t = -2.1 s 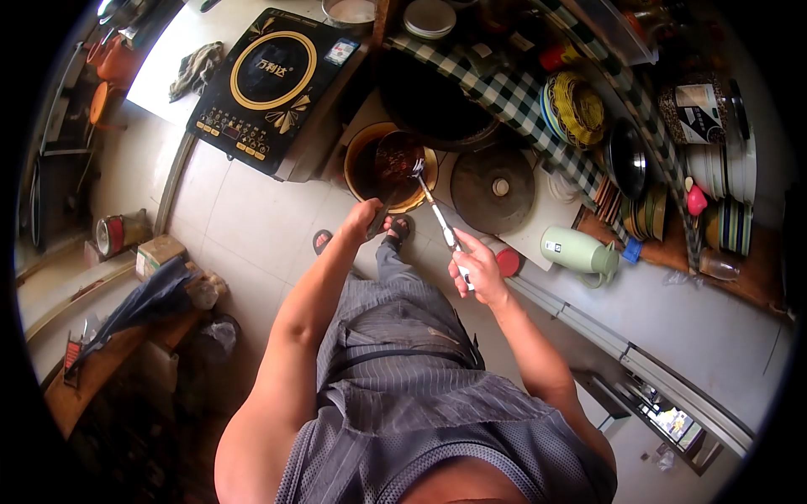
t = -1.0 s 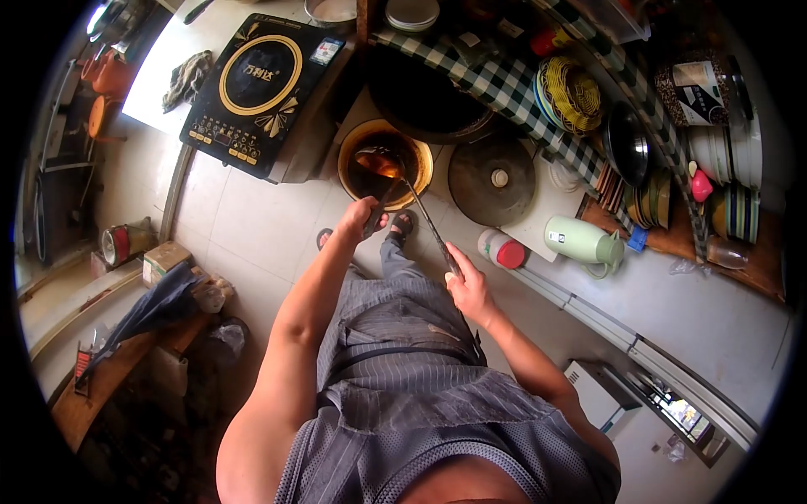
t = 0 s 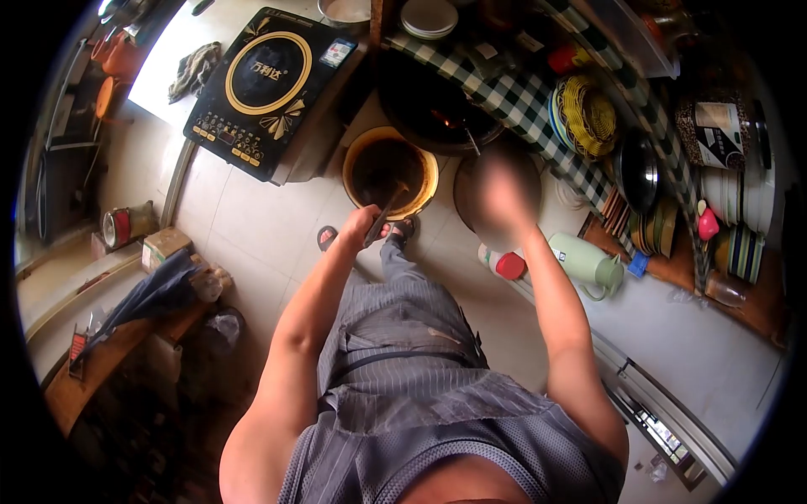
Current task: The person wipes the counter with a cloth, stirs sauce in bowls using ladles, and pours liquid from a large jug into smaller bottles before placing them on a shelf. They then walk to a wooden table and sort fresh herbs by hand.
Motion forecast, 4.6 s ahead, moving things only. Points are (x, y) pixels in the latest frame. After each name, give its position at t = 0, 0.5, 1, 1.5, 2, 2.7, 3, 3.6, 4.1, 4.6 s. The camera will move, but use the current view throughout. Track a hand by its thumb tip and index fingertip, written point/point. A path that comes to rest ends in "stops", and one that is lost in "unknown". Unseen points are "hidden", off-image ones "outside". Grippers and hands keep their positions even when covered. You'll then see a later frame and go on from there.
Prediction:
yellow enamel pot: (390, 173) (391, 173) (391, 174) (390, 173) (388, 174) (384, 171) (385, 171) (384, 176) (371, 195) (353, 221)
long dark-handled ladle: (472, 139) (465, 152) (472, 155) (468, 168) (465, 182) (420, 211) (404, 215) (396, 213) (388, 245) (374, 281)
small steel ladle: (387, 208) (387, 208) (387, 208) (386, 206) (384, 208) (380, 209) (379, 210) (377, 218) (365, 243) (352, 270)
left hand: (376, 210)/(384, 218) (378, 208)/(385, 217) (376, 209)/(385, 217) (375, 208)/(383, 218) (374, 208)/(382, 216) (372, 206)/(381, 214) (372, 206)/(380, 214) (370, 211)/(378, 219) (354, 236)/(364, 248) (334, 270)/(345, 282)
right hand: (488, 186)/(488, 163) (492, 178)/(494, 196) (505, 188)/(507, 210) unknown

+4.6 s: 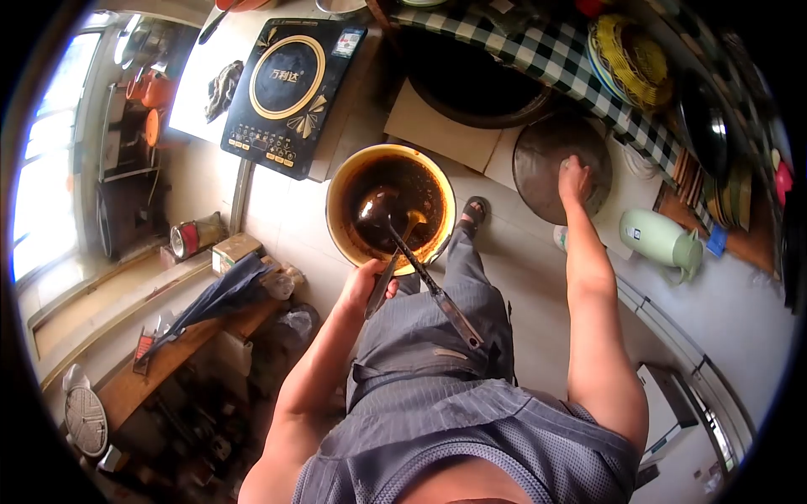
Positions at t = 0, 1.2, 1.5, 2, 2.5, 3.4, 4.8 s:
yellow enamel pot: (390, 209) (199, 229) (170, 189) (163, 120) (180, 83) stops
long dark-handled ladle: (422, 272) (249, 265) (207, 211) (180, 148) (198, 99) (157, 90) (177, 95)
small steel ladle: (392, 261) (199, 265) (153, 219) (146, 136) (143, 104) (106, 94) (106, 94)
round metal lid: (562, 169) (466, 71) (458, 65) (462, 74) (426, 64) stops
left hand: (379, 262)/(391, 274) (218, 270)/(223, 273) (184, 225)/(187, 227) (162, 152)/(165, 150) (180, 110)/(183, 114) (149, 78)/(154, 64) (150, 82)/(158, 58)
right hand: (560, 165)/(569, 161) (475, 49)/(475, 44) (456, 57)/(461, 40) (462, 55)/(469, 52) (281, 80)/(293, 62) (157, 98)/(159, 84) (180, 111)/(184, 92)

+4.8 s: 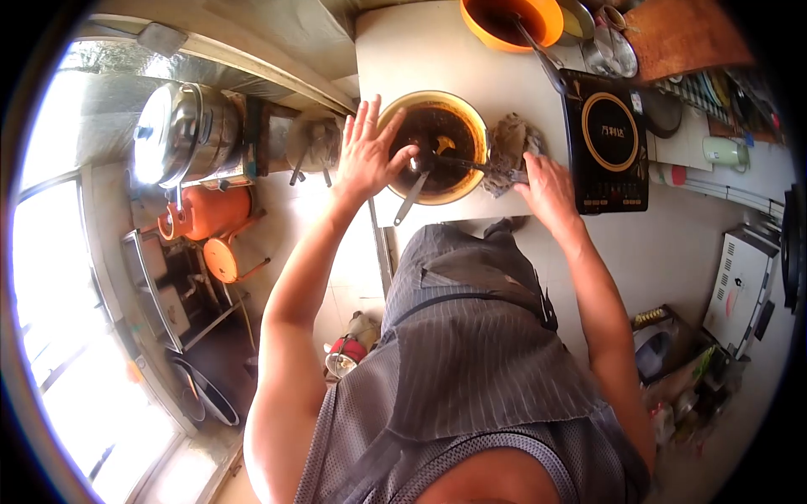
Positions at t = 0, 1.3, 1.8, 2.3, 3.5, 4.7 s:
long dark-handled ladle: (477, 166) (478, 174) (468, 172) (465, 174) (486, 192) (480, 196)
grey wiping cloth: (512, 150) (512, 150) (512, 150) (512, 150) (524, 161) (508, 156)
left hand: (419, 150)/(402, 108) (462, 197)/(443, 150) unknown
right hand: (521, 186)/(529, 158) (513, 199)/(517, 186) (514, 208)/(520, 182) (514, 214)/(518, 188) (507, 226)/(518, 193) (558, 163)/(563, 138)

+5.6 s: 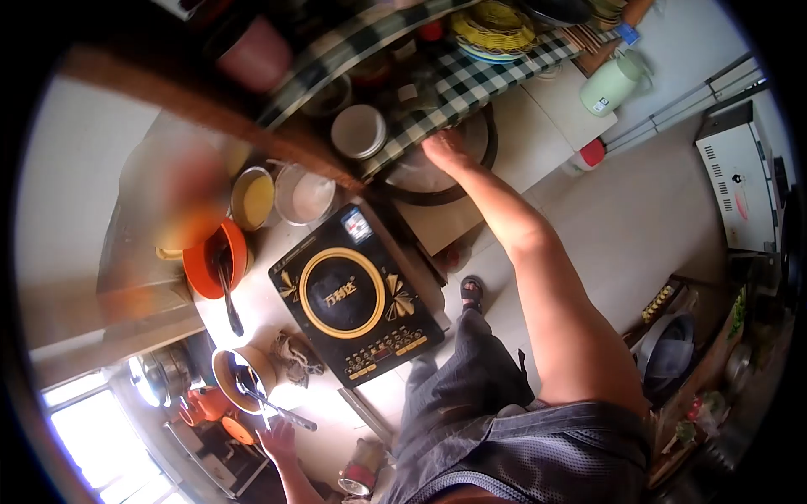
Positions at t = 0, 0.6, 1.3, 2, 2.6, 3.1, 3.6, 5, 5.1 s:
yellow enamel pot: (245, 377) (245, 377) (245, 377) (245, 377) (245, 377) (243, 375) (241, 387) (490, 348) (499, 316)
long dark-handled ladle: (274, 407) (274, 407) (274, 407) (274, 407) (274, 407) (260, 401) (238, 423) (566, 355) (581, 327)
small steel ladle: (252, 387) (252, 387) (252, 387) (252, 387) (252, 387) (267, 392) (263, 400) (518, 368) (526, 339)
round metal lid: (435, 154) (437, 155) (507, 170) (529, 148) stops
left hand: (256, 430)/(268, 422) (256, 428)/(271, 419) (259, 423)/(273, 413) (256, 426)/(271, 420) (248, 416)/(256, 404) (254, 410)/(255, 402) (258, 420)/(256, 416) (510, 400)/(509, 392) (518, 370)/(518, 363)
right hand: (424, 134)/(421, 125) (427, 144)/(432, 148) (517, 176)/(508, 156) (527, 142)/(524, 136) (316, 403)/(311, 383) (293, 423)/(278, 401) (274, 446)/(261, 430) (638, 364)/(626, 350) (645, 340)/(629, 328)

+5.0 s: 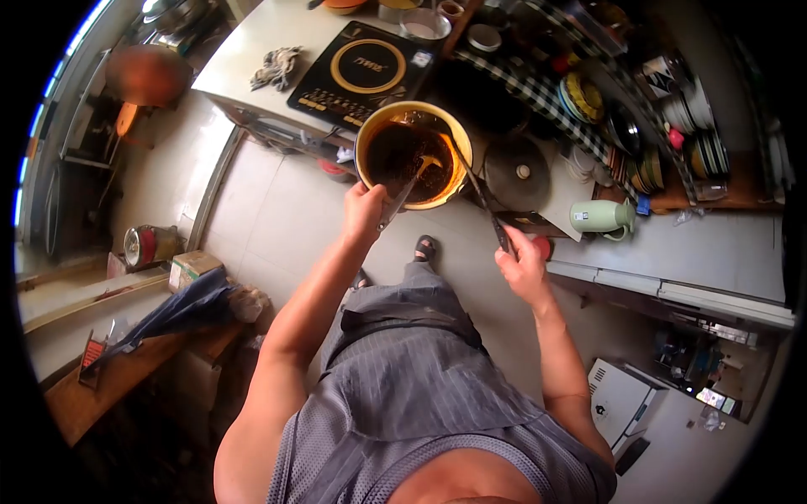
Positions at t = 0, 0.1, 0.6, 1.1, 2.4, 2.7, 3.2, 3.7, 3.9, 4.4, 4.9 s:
yellow enamel pot: (412, 155) (430, 160) (461, 165) (449, 184) (407, 205) (350, 201) (263, 164) (221, 60) (234, 29) outside outside
long dark-handled ladle: (469, 174) (486, 184) (524, 175) (522, 126) (524, 123) (524, 123) hidden hidden hidden hidden hidden
small steel ladle: (407, 190) (424, 194) (461, 191) (454, 210) (410, 243) (349, 240) (268, 203) (218, 87) (225, 49) (269, 9) outside
round metal lid: (517, 173) (517, 173) (517, 173) (517, 173) (526, 186) (504, 171) (483, 99) stops
orange plastic bowl: (343, 4) (343, 4) (343, 4) (343, 4) (343, 4) (343, 4) (343, 4) (343, 4) (343, 4) outside outside
left hand: (386, 191)/(391, 186) (403, 195)/(409, 191) (450, 192)/(455, 189) (442, 215)/(444, 211) (391, 246)/(392, 238) (326, 245)/(327, 237) (247, 208)/(250, 203) (197, 94)/(200, 92) (207, 51)/(211, 48) (254, 2)/(257, 3) outside
right hand: (500, 253)/(498, 236) (513, 253)/(506, 238) (560, 213)/(544, 217) (531, 143)/(524, 147) (529, 186)/(530, 180) (509, 173)/(511, 163) (484, 88)/(487, 85) (479, 92)/(488, 88) (405, 46)/(415, 39) outside outside

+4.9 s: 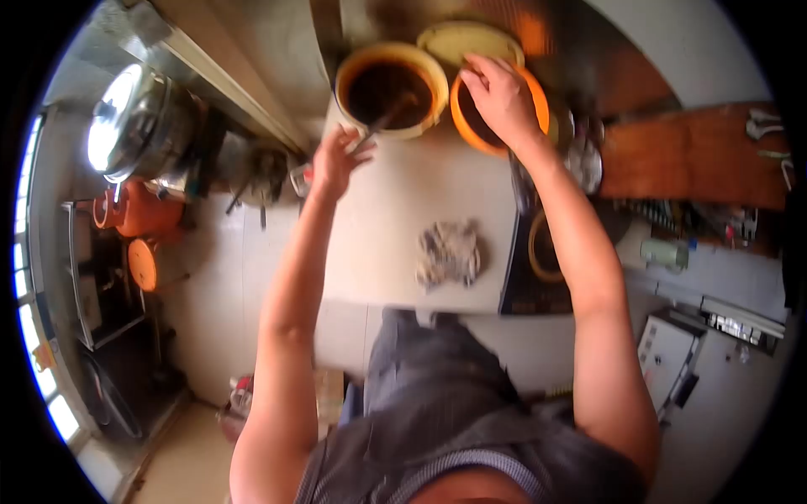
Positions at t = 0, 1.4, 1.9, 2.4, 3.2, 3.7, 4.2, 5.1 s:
grey wiping cloth: (449, 253) (471, 294) (301, 270) (427, 247) (460, 229) (459, 222) (458, 182) (458, 182)
clear plastic tub of bottles: (709, 183) (709, 183) (709, 183) (709, 183) (709, 183) (706, 185) (668, 271) (444, 263)
left hand: (338, 130)/(356, 137) (468, 310)/(488, 297) (306, 280)/(302, 271) (431, 248)/(425, 244) (469, 227)/(473, 226) (478, 237)/(479, 217) (469, 244)/(473, 223) (424, 335)/(416, 314)
right hand: (468, 78)/(471, 64) (525, 358)/(527, 343) (500, 394)/(502, 384) (503, 375)/(502, 356) (714, 248)/(703, 251) (725, 211)/(720, 210) (688, 309)/(683, 314) (470, 277)/(480, 278)

